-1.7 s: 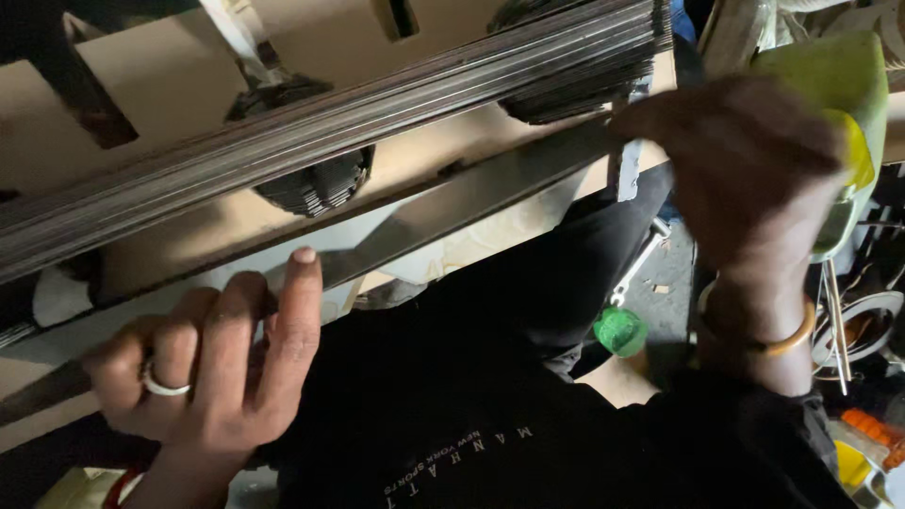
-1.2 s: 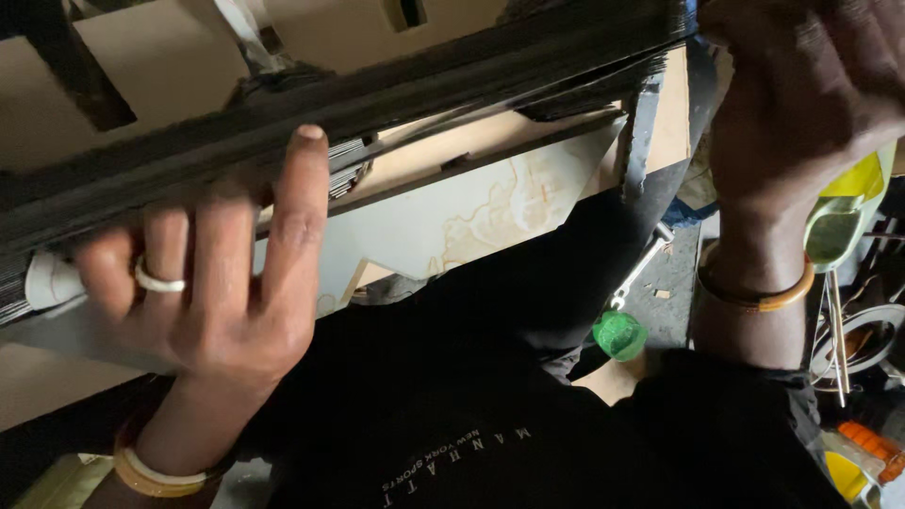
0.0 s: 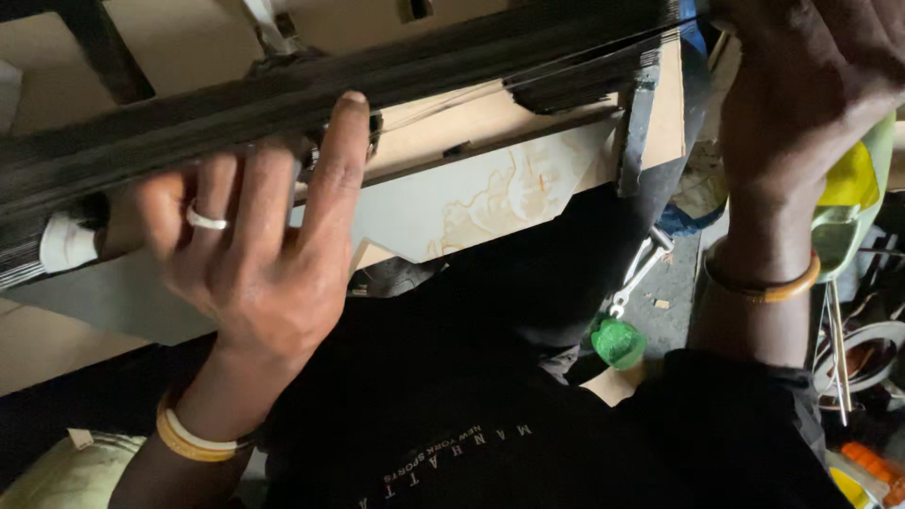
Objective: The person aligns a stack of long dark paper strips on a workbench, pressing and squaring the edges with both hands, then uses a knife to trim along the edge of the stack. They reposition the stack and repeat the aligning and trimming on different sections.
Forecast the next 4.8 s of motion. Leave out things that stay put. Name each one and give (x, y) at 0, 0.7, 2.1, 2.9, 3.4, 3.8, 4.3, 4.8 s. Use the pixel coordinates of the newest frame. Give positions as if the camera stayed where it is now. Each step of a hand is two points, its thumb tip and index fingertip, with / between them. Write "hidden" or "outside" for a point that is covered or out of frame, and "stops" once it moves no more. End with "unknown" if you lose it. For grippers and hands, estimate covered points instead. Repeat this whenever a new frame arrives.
notched grey metal strip: (389, 127) (332, 116) hidden hidden hidden hidden hidden hidden
notched grey metal strip: (379, 212) (379, 212) (379, 212) (379, 212) (362, 203) (362, 202) (345, 205) (280, 159)
left hand: (322, 143)/(346, 125) (252, 110)/(259, 124) (240, 163)/(207, 73) (234, 152)/(223, 50) (371, 270)/(301, 182) (360, 262)/(294, 179) (319, 246)/(326, 221) outside
right hand: (731, 13)/outside (679, 36)/(666, 0) (503, 75)/(416, 77) (474, 73)/(398, 86) (428, 239)/(412, 163) (413, 223)/(415, 156) (454, 209)/(461, 184) (487, 148)/(485, 150)

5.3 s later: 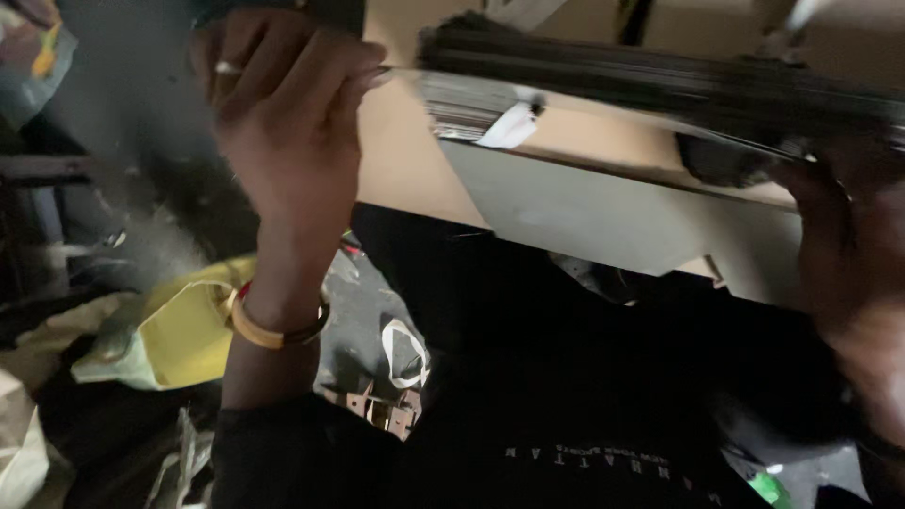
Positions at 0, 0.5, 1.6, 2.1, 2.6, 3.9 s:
notched grey metal strip: (735, 139) (758, 134) hidden hidden hidden hidden
left hand: (386, 57)/(365, 65) (617, 102)/(656, 51) (681, 97)/(685, 106) (778, 115)/(772, 129) (771, 116)/(771, 132) (770, 118)/(764, 133)
right hand: (790, 181)/(801, 148) (875, 203)/outside (891, 169)/outside outside outside outside

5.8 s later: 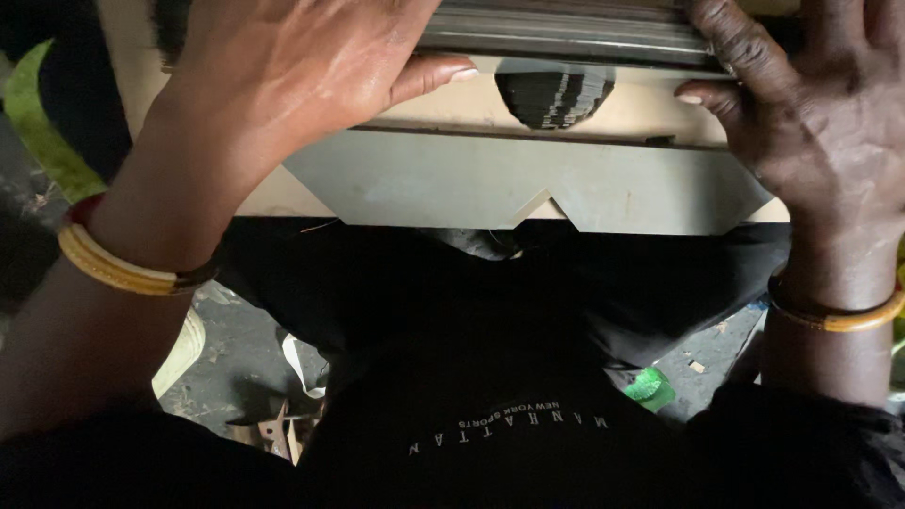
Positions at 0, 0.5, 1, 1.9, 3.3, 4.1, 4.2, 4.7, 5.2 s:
notched grey metal strip: (546, 171) (546, 171) (546, 171) (558, 174) (620, 65) hidden hidden hidden hidden
right hand: (712, 128)/(729, 42) (710, 130)/(718, 50) (698, 122)/(738, 32) (576, 219)/(637, 158) outside (764, 99)/(816, 7) (751, 102)/(777, 17) (735, 112)/(727, 49) (719, 131)/(756, 53)

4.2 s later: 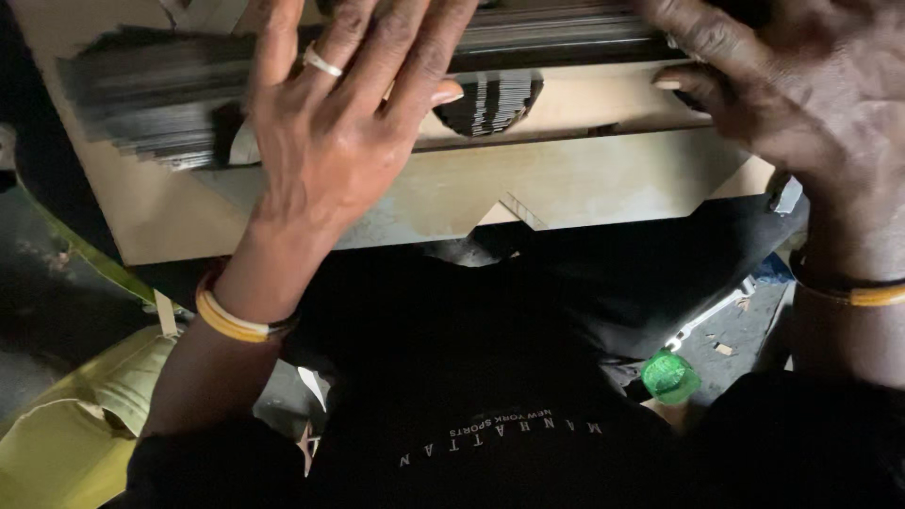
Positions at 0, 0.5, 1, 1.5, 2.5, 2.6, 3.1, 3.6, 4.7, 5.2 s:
yellowish notched metal strip: (501, 174) (501, 174) (501, 174) (489, 172) (457, 192) (457, 183) (383, 95) (414, 83) hidden hidden
left hand: (428, 101)/(455, 19) (401, 100)/(428, 31) (461, 167)/(474, 83) (478, 236)/(438, 132) (393, 212)/(394, 179) (284, 199)/(281, 173) (5, 108)/outside (153, 157)/(109, 111) (329, 100)/outside (339, 106)/(301, 17)
right hand: (684, 83)/outside (673, 95)/(641, 36) (653, 119)/(656, 40) (535, 214)/(566, 142) (580, 207)/(587, 210) (595, 196)/(600, 197) (518, 136)/(517, 119) (608, 102)/(613, 68) (588, 104)/outside (600, 110)/outside

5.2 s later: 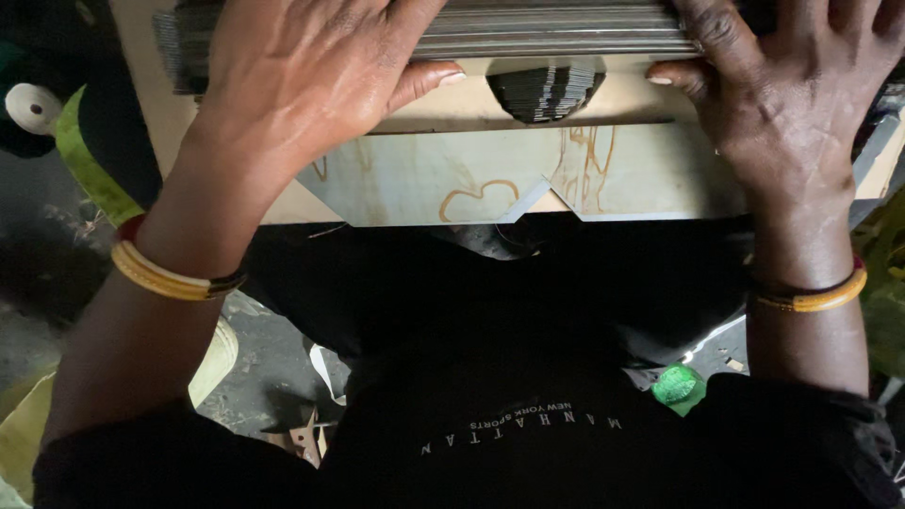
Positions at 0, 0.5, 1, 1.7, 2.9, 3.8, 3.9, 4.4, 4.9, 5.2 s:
rust-stained notched metal strip: (546, 158) (546, 158) (541, 156) (553, 160) (603, 78) (553, 57) (552, 57) hidden hidden hidden
left hand: (417, 78)/outside (519, 150)/(515, 59) (520, 218)/(501, 109) (524, 198)/(512, 122) (589, 58)/(627, 33) (523, 43)/(531, 50) (521, 44)/(530, 33) (491, 85)/outside (468, 98)/outside (483, 97)/outside
right hand: (669, 97)/outside (637, 155)/(704, 47) (570, 206)/(598, 129) (577, 201)/(647, 137) outside outside outside (723, 64)/(698, 21) (735, 73)/(678, 44) (724, 67)/(680, 33)

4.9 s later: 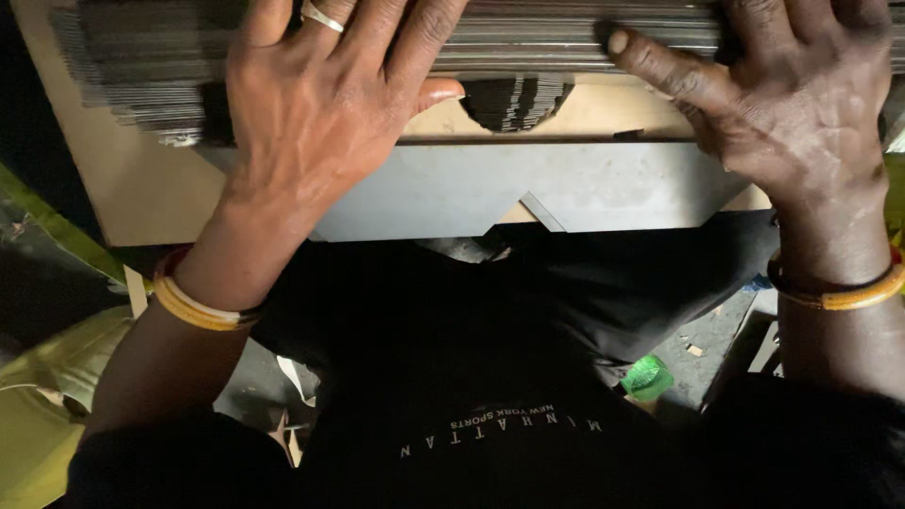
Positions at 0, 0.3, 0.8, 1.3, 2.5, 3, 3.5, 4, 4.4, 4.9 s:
notched grey metal strip: (523, 171) (523, 171) (518, 173) (524, 195) (466, 69) (515, 66) (520, 69) hidden hidden hidden
flat knife with taped handle: (822, 183) (822, 183) (822, 183) (822, 183) (822, 183) (822, 183) (822, 183) (822, 183) (812, 210) hidden
left hand: (425, 108)/outside (441, 108)/outside (487, 231)/(467, 129) (473, 232)/(466, 172) (27, 69)/(4, 67) (380, 40)/(375, 9) (463, 43)/(481, 42) (504, 30)/(505, 27) (474, 43)/(480, 46) (498, 31)/(482, 66)
right hand: (693, 86)/(638, 59) (683, 80)/(639, 49) (560, 215)/(585, 142) (573, 219)/(626, 175) (598, 107)/(603, 90) (649, 97)/(685, 60) (650, 96)/(688, 69) (852, 166)/(854, 145) (864, 183)/(830, 149) outside

